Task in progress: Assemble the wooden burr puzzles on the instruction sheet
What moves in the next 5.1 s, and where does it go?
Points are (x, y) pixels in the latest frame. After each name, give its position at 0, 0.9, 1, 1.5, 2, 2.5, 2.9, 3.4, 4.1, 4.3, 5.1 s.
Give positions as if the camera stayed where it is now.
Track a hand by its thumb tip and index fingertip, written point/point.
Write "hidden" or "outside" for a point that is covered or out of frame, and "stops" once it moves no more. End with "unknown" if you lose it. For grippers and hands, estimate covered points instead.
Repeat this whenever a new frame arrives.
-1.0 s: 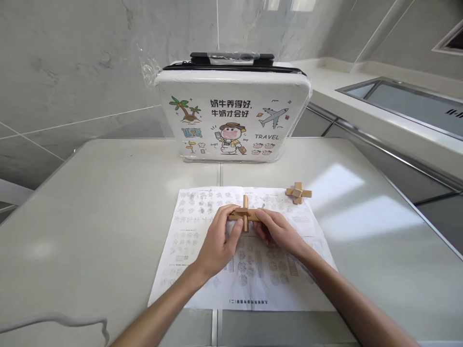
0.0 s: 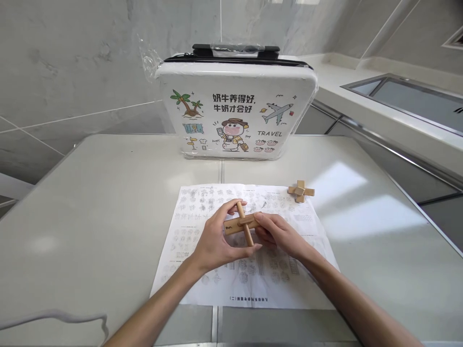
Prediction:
brown wooden C-notched piece: (240, 224) (227, 210) (224, 211) (221, 211) (222, 205) stops
brown wooden double-notched piece: (238, 227) (250, 198) (249, 203) (244, 210) (246, 221) (248, 221) (249, 222) (247, 222) (248, 222) (249, 222) (251, 229)
brown wooden piece with oval slot: (245, 224) (256, 200) (256, 204) (251, 212) (248, 222) (256, 223) (257, 226) (255, 225) (257, 225) (258, 225) (261, 235)
left hand: (262, 251)/(247, 203) (232, 207)/(230, 201) (228, 206)/(224, 194) (225, 207)/(221, 192) (239, 223)/(252, 206) (243, 224)/(250, 212) (245, 226)/(250, 218) (243, 226)/(249, 218) (244, 226)/(252, 215) (244, 227)/(252, 215) (248, 231)/(257, 228)
right hand: (253, 215)/(266, 238) (264, 200)/(267, 224) (263, 201)/(270, 227) (259, 213)/(257, 224) (258, 232)/(243, 214) (263, 218)/(246, 213) (263, 220)/(248, 217) (261, 224)/(244, 216) (264, 218)/(246, 220) (265, 217)/(247, 219) (262, 213)/(255, 229)

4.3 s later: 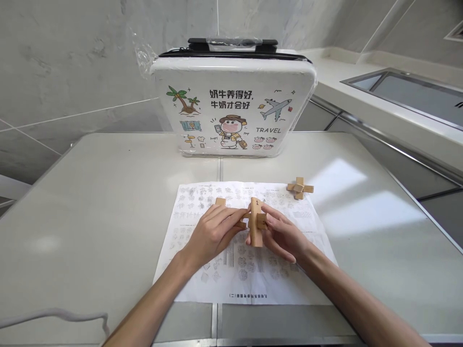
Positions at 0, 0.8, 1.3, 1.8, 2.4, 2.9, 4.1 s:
brown wooden double-notched piece: (247, 220) (249, 227) (249, 228) (248, 222) (239, 209) (240, 217) (225, 224)
brown wooden piece with oval slot: (256, 223) (259, 233) (258, 236) (264, 225) (261, 212) (256, 217) (232, 218)
left hand: (242, 225)/(250, 213) (246, 229)/(255, 226) (246, 229)/(256, 224) (244, 226)/(249, 218) (237, 216)/(234, 210) (241, 223)/(234, 227) (243, 230)/(242, 205)
right hand: (263, 215)/(246, 217) (260, 211)/(253, 227) (263, 212)/(257, 229) (261, 219)/(252, 222) (256, 206)/(258, 199) (254, 211)/(254, 200) (252, 217)/(239, 209)

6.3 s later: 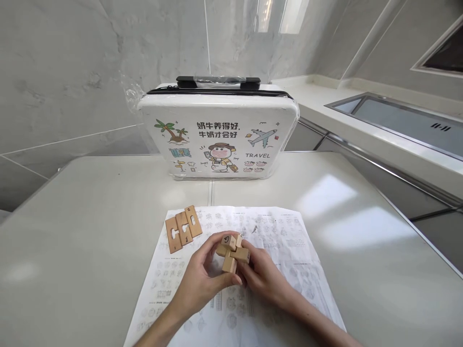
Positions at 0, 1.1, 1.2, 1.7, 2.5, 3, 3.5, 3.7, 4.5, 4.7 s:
pale wooden burr puzzle: (232, 253) (226, 246) (227, 247) (227, 245) (227, 244) (228, 247) (230, 259) (230, 262) (210, 255) (186, 265)
left hand: (245, 277)/(233, 237) (228, 269)/(222, 229) (227, 268)/(221, 228) (229, 256)/(218, 226) (233, 253)/(225, 228) (234, 255)/(237, 233) (241, 267)/(242, 235) (241, 267)/(243, 235) (218, 264)/(223, 253) (194, 266)/(201, 250)
right hand: (234, 258)/(236, 266) (234, 256)/(228, 248) (235, 252)/(231, 250) (242, 247)/(238, 257) (241, 250)/(241, 252) (242, 242)/(236, 235) (240, 245)/(227, 234) (239, 245)/(229, 235) (242, 246)/(234, 239) (242, 247)/(234, 240)

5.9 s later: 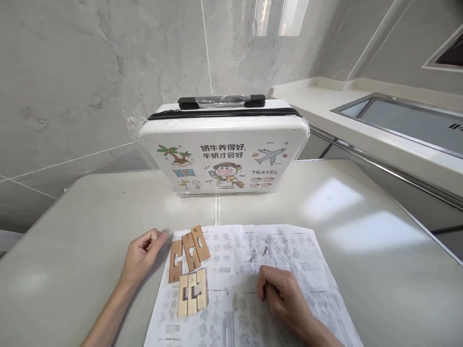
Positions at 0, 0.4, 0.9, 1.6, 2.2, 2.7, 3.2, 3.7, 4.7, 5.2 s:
brown wooden C-notched piece: (175, 261) (175, 261) (175, 261) (175, 261) (175, 261) (175, 261) (175, 261) (188, 260) (252, 310) (235, 300)
brown wooden double-notched piece: (190, 253) (190, 253) (190, 253) (190, 253) (190, 253) (190, 253) (190, 253) (196, 259) (267, 331) outside
brown wooden piece with oval slot: (200, 243) (200, 243) (200, 243) (200, 243) (200, 243) (200, 243) (200, 243) (209, 255) (280, 313) (276, 309)
pale wooden burr puzzle: (192, 292) (192, 292) (192, 292) (192, 292) (192, 292) (192, 292) (192, 292) (192, 292) (206, 294) (202, 283)
left hand: (166, 234)/(148, 252) (171, 238)/(151, 254) (177, 242)/(157, 257) (162, 239)/(141, 256) (157, 232)/(140, 252) (154, 233)/(135, 253) (140, 230)/(126, 251) (140, 230)/(127, 250) (218, 336)/(228, 277) (216, 296)/(215, 268)
right hand: (272, 288)/(263, 302) (271, 293)/(266, 308) (267, 310)/(262, 331) (234, 267)/(206, 282) (213, 229)/(190, 228) (201, 215)/(206, 220) (197, 237)/(167, 259) (213, 239)/(187, 248) (274, 302)/(241, 299) (292, 307)/(276, 275)

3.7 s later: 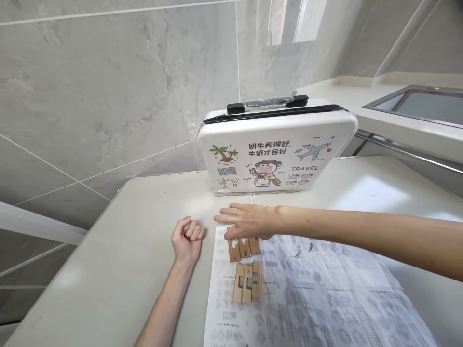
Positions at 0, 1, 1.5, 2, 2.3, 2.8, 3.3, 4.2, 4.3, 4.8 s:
brown wooden C-notched piece: (234, 248) (307, 297) (291, 284) stops
brown wooden double-notched piece: (244, 246) (338, 308) (351, 309) (351, 309) (351, 309) (335, 315) (324, 269) (302, 242) stops
brown wooden piece with oval slot: (254, 244) (337, 303) (334, 296) (334, 296) (313, 272) (322, 271) (328, 239) (313, 243) (313, 246) (312, 249)
pale wooden burr puzzle: (247, 281) (257, 278) (251, 269) (234, 265) stops
left hand: (192, 218)/(181, 236) (276, 318)/(280, 262) (267, 281)/(263, 255) (256, 272)/(248, 249) (266, 283)/(259, 249) (323, 315)/(307, 262) (293, 246)/(287, 227) (282, 236)/(281, 242) (283, 238)/(283, 243) (287, 240)/(286, 246)
right hand: (254, 230)/(231, 236) (327, 293)/(293, 286) (350, 297)/(331, 261) (325, 275)/(309, 242) (324, 298)/(305, 248) (328, 290)/(313, 251) (330, 258)/(326, 227) (319, 266)/(316, 228) (318, 269)/(315, 229) (316, 274)/(312, 233)

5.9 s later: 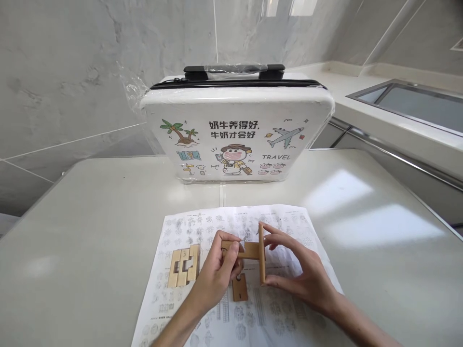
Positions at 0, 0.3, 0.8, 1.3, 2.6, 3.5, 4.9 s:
brown wooden C-notched piece: (239, 286) (239, 286) (239, 286) (239, 286) (239, 286) (239, 286) (274, 253)
brown wooden double-notched piece: (242, 250) (244, 250) (248, 253) (250, 256) (252, 258) (235, 233) (262, 262)
brown wooden piece with oval slot: (262, 253) (261, 253) (258, 255) (256, 257) (257, 260) (238, 233) hidden
left hand: (239, 242)/(241, 250) (240, 243)/(242, 250) (244, 243)/(245, 250) (246, 248)/(246, 253) (247, 250)/(248, 256) (229, 236)/(232, 237) (254, 265)/(267, 263)
right hand: (263, 280)/(264, 243) (262, 281)/(262, 245) (258, 276)/(260, 245) (257, 280)/(257, 246) (260, 282)/(258, 246) (246, 314)/(238, 255) (275, 278)/(266, 240)

